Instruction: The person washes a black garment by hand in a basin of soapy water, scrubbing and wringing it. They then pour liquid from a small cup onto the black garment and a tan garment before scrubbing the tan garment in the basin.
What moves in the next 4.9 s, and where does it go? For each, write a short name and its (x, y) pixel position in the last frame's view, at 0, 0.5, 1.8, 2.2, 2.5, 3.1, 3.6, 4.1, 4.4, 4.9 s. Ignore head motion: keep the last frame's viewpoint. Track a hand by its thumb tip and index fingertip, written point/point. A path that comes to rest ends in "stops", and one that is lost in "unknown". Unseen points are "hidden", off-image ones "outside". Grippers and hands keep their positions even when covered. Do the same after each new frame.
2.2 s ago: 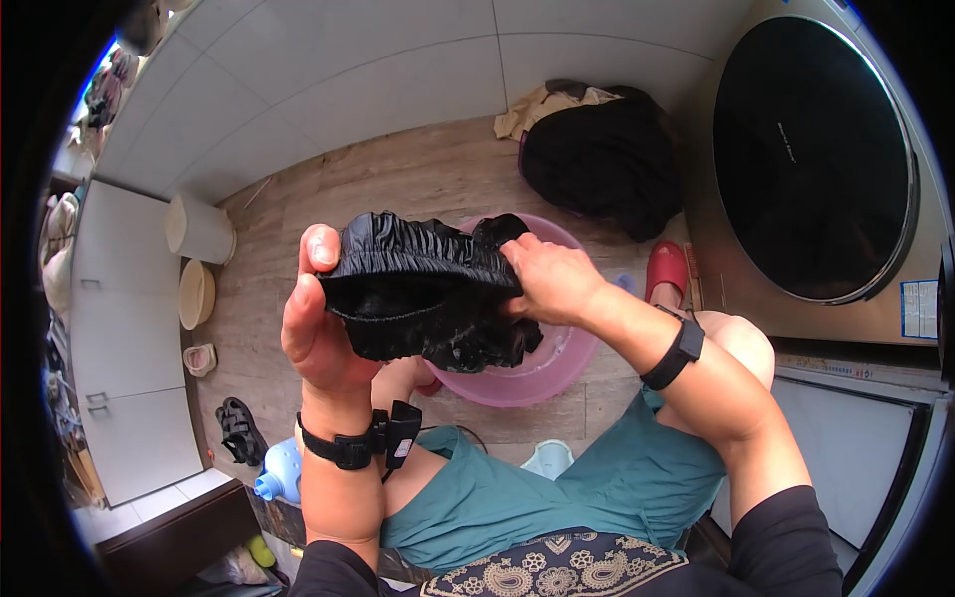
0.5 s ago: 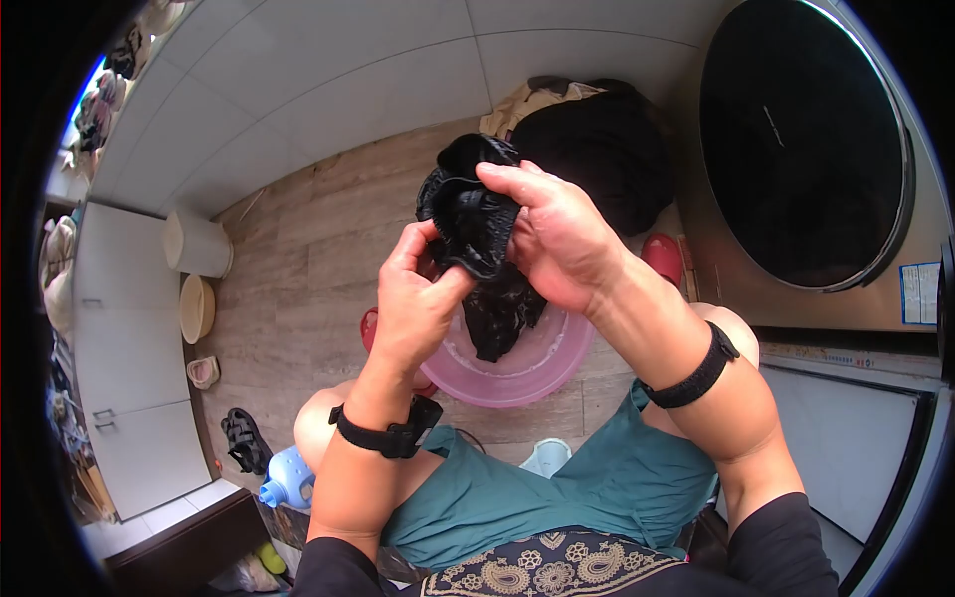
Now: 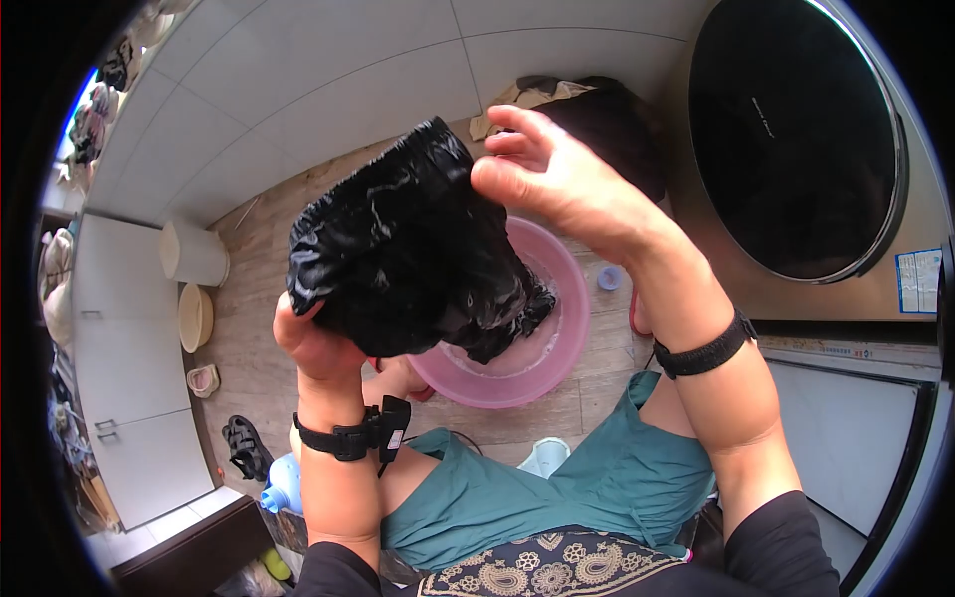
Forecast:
black shorts with elastic waistband: (410, 251) (445, 258) (429, 307) (440, 298) (475, 272) (481, 275) (461, 283) (545, 217) (465, 261) (410, 275)
left hand: (290, 300)/(346, 228) (395, 244)/(401, 204) (333, 245)/(394, 226) (387, 246)/(427, 233) (404, 247)/(448, 239) (429, 256)/(465, 249) (434, 260)/(459, 246) (517, 362)/(517, 293) (409, 283)/(386, 230) (340, 250)/(336, 224)
right hand: (467, 180)/(489, 131) (420, 281)/(417, 239) (448, 364)/(432, 279) (425, 316)/(431, 255) (478, 207)/(460, 211) (473, 202)/(462, 207) (448, 256)/(460, 214) (598, 80)/(557, 89) (537, 163)/(508, 193) (454, 276)/(427, 303)

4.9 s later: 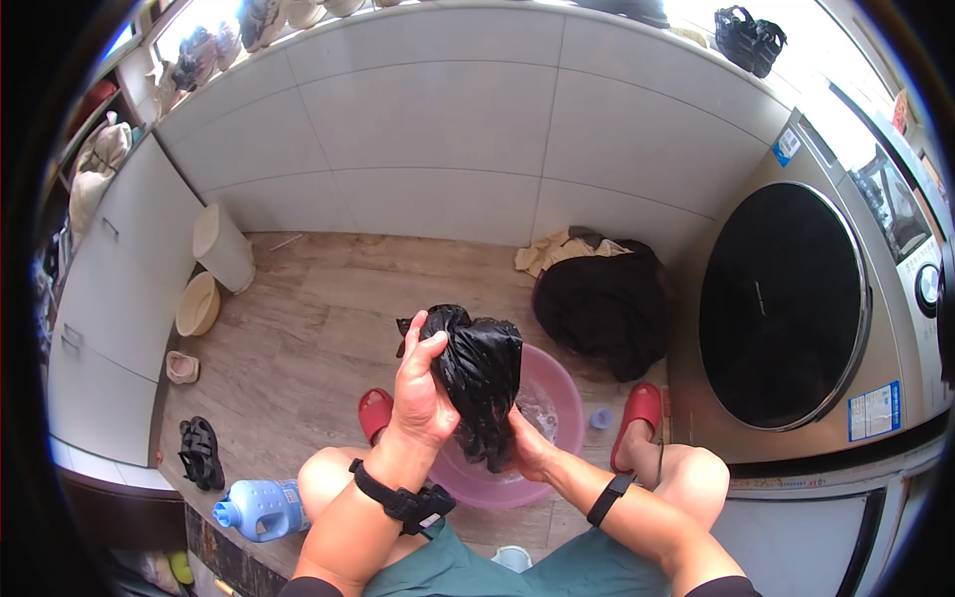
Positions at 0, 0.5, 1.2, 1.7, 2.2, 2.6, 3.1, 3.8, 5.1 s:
black shorts with elastic waistband: (477, 373) (513, 373) (563, 401) (536, 387) (500, 384) (507, 387) (526, 422) (516, 373) (565, 350)
left hand: (441, 335)/(436, 311) (461, 345)/(459, 337) (542, 459)/(536, 352) (507, 399)/(512, 345) (460, 347)/(518, 342) (485, 339)/(524, 353) (511, 356)/(530, 357) (454, 318)/(504, 315) (498, 350)/(500, 347)
right hand: (509, 385)/(470, 400) (540, 341)/(526, 332) (594, 351)/(558, 354) (585, 323)/(580, 316) (516, 422)/(514, 384) (491, 418)/(517, 406) (528, 353)/(540, 363) (575, 309)/(539, 329) (572, 340)/(562, 328)

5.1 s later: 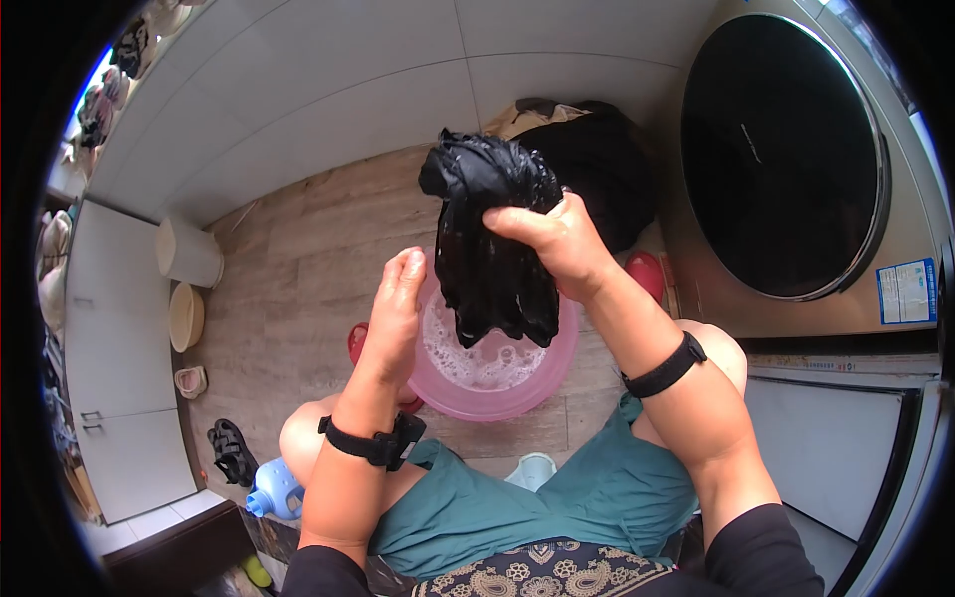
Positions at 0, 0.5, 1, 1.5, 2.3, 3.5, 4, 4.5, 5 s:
black shorts with elastic waistband: (489, 231) (475, 202) (430, 264) (455, 252) (425, 270) (454, 261) (461, 272) (433, 244) (431, 303)
left hand: (416, 252)/(431, 248) (368, 251)/(488, 246) (363, 254)/(423, 222) (452, 284)/(463, 247) (359, 261)/(409, 223) (477, 278)/(462, 251) (425, 238)/(461, 240) (331, 247)/(409, 207) (357, 227)/(418, 219)
right hand: (492, 217)/(481, 204) (500, 208)/(466, 184) (472, 298)/(457, 300) (456, 324)/(449, 272) (504, 238)/(470, 238) (478, 342)/(491, 328) (460, 328)/(448, 314) (556, 236)/(461, 251) (466, 332)/(439, 342)

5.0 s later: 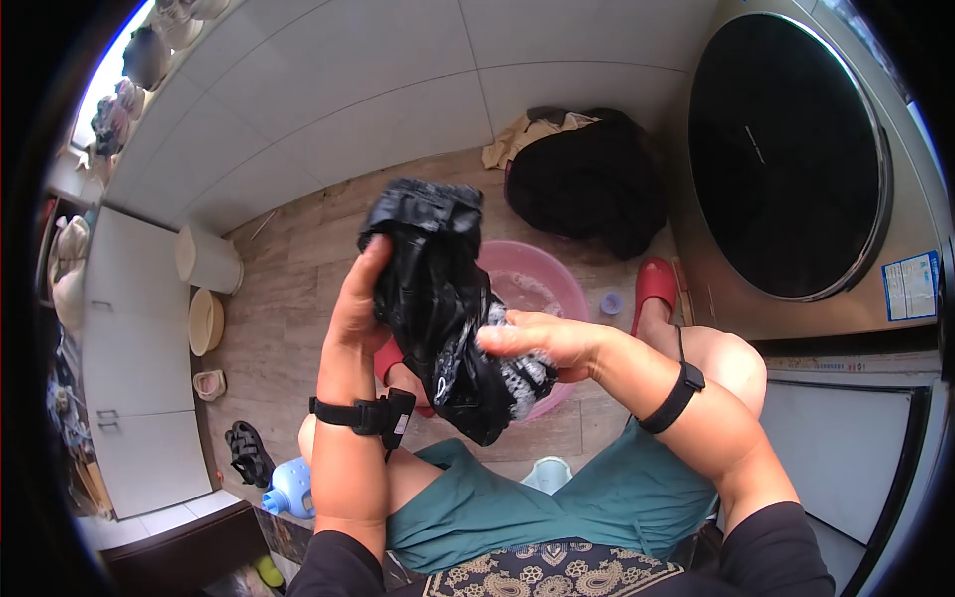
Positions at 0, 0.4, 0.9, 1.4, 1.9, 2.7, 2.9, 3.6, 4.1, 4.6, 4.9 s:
black shorts with elastic waistband: (445, 306) (489, 330) (492, 328) (480, 295) (483, 301) (463, 297) (464, 308) (466, 299) (456, 308) (480, 316) (481, 318)
left hand: (375, 235)/(432, 227) (469, 282)/(457, 262) (463, 277)/(459, 261) (394, 241)/(425, 236) (357, 273)/(444, 232) (317, 266)/(394, 224) (341, 262)/(398, 227) (327, 266)/(402, 224) (425, 259)/(439, 254) (478, 287)/(458, 276) (478, 284)/(461, 270)
right hand: (477, 333)/(452, 343) (485, 390)/(474, 363) (495, 388)/(497, 352) (489, 322)/(488, 295) (511, 290)/(456, 307) (562, 282)/(466, 324) (563, 303)/(462, 334) (570, 267)/(476, 319) (484, 367)/(476, 316) (495, 373)/(517, 354) (493, 371)/(514, 341)

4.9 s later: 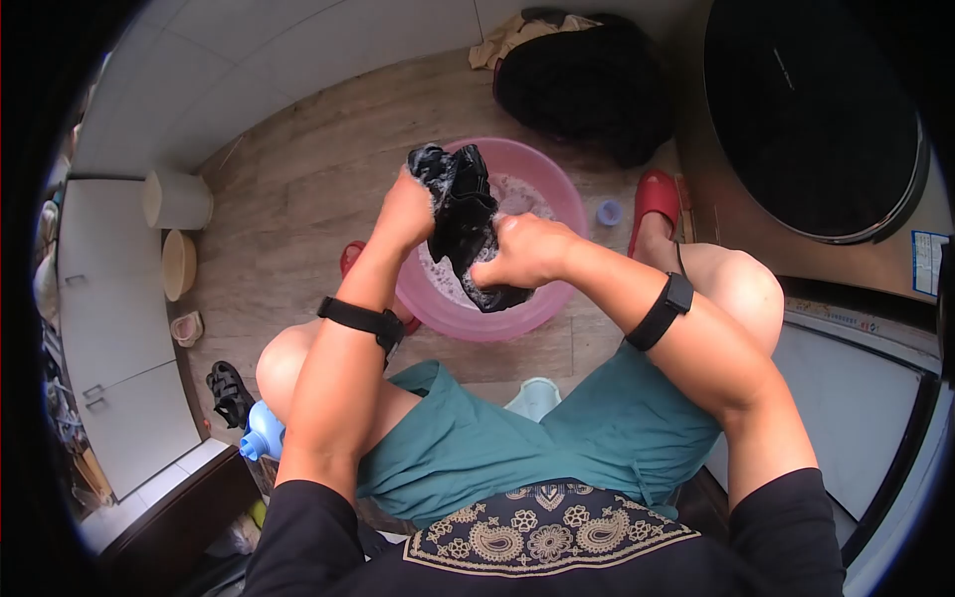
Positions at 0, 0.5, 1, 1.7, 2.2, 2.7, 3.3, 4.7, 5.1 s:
black shorts with elastic waistband: (466, 221) (516, 272) (508, 288) stops
tan garment: (515, 34) (515, 34) (515, 34) (515, 34) (515, 34) (528, 33) outside (477, 213) (490, 204)
large black garment: (585, 87) (585, 87) (585, 87) (564, 86) (559, 85) (537, 79) stops
left hand: (462, 179)/(442, 165) (407, 179)/(394, 151) (406, 200)/(405, 159) (442, 232)/(439, 199) (419, 199)/(429, 157) (420, 197)/(424, 161) (366, 175)/(362, 142) (301, 180)/(296, 159) (307, 162)/(304, 149)
right hand: (480, 278)/(504, 244) (518, 283)/(535, 250) (517, 159)/(525, 148) (571, 41)/(579, 29) (540, 73)/(557, 78) (576, 22)/(586, 18) outside (465, 218)/(474, 179) (478, 207)/(494, 186)

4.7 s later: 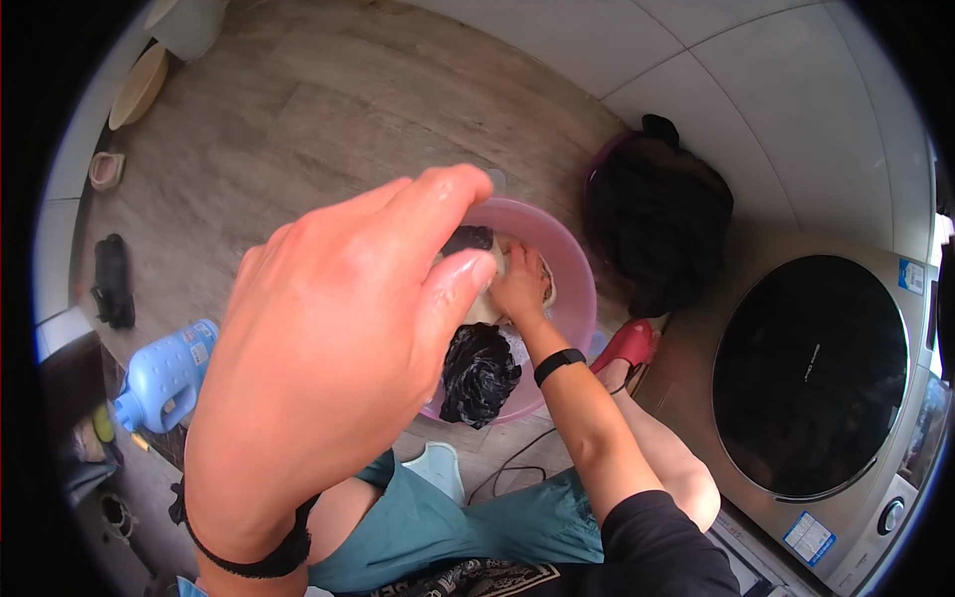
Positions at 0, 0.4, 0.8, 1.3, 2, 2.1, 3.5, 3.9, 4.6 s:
tan garment: (495, 287) (515, 290) hidden hidden hidden hidden (516, 263) (529, 297) (578, 448)
left hand: (453, 270)/(455, 200) (498, 259)/(489, 203) (482, 268)/(468, 208) (474, 268)/(458, 214) (466, 303)/(452, 246) (461, 303)/(446, 245) (482, 313)/(461, 246) (485, 314)/(470, 241) (555, 373)/(554, 303)
right hand: (477, 277)/(509, 242) (500, 279)/(522, 261) (480, 302)/(494, 264) (439, 299)/(471, 261) (478, 308)/(488, 271) (474, 297)/(488, 246) (509, 300)/(534, 267) (465, 299)/(490, 251) (603, 333)/(585, 311)

